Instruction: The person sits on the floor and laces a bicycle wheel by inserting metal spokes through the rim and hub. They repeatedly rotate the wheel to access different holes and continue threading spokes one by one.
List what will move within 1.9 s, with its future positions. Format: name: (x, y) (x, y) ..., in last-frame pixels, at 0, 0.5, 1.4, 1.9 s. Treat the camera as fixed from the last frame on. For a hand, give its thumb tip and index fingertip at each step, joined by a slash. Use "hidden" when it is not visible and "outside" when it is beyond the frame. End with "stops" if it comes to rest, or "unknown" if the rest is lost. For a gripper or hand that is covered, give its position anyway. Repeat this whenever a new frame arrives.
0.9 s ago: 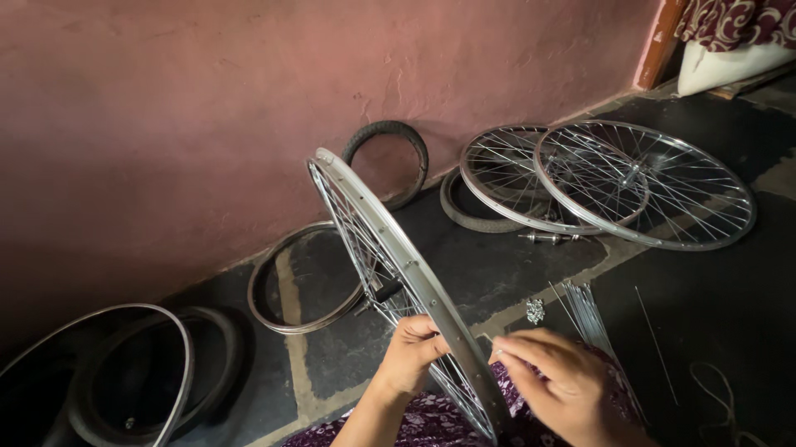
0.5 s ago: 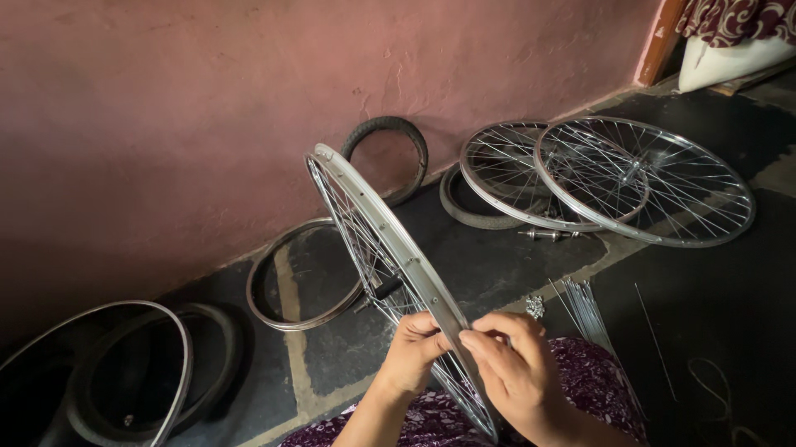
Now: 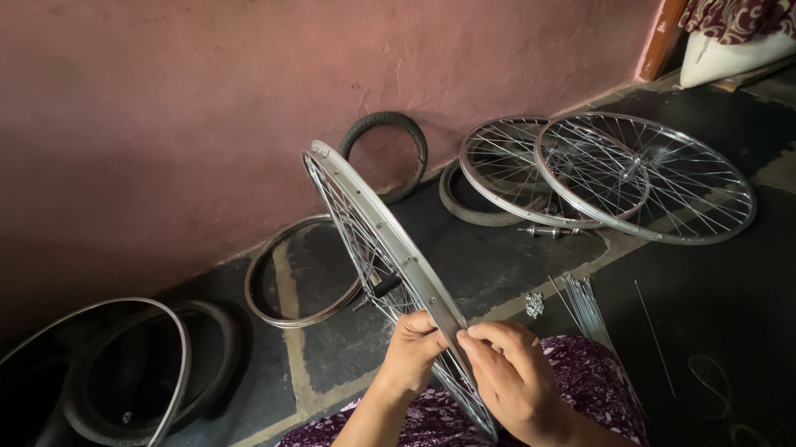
left hand: (453, 335)/(459, 327) (455, 338)/(461, 327) (457, 338)/(471, 340) (458, 340)/(465, 331)
right hand: (468, 346)/(466, 331) (468, 355)/(467, 337) (497, 356)/(492, 337) (470, 355)/(467, 335)

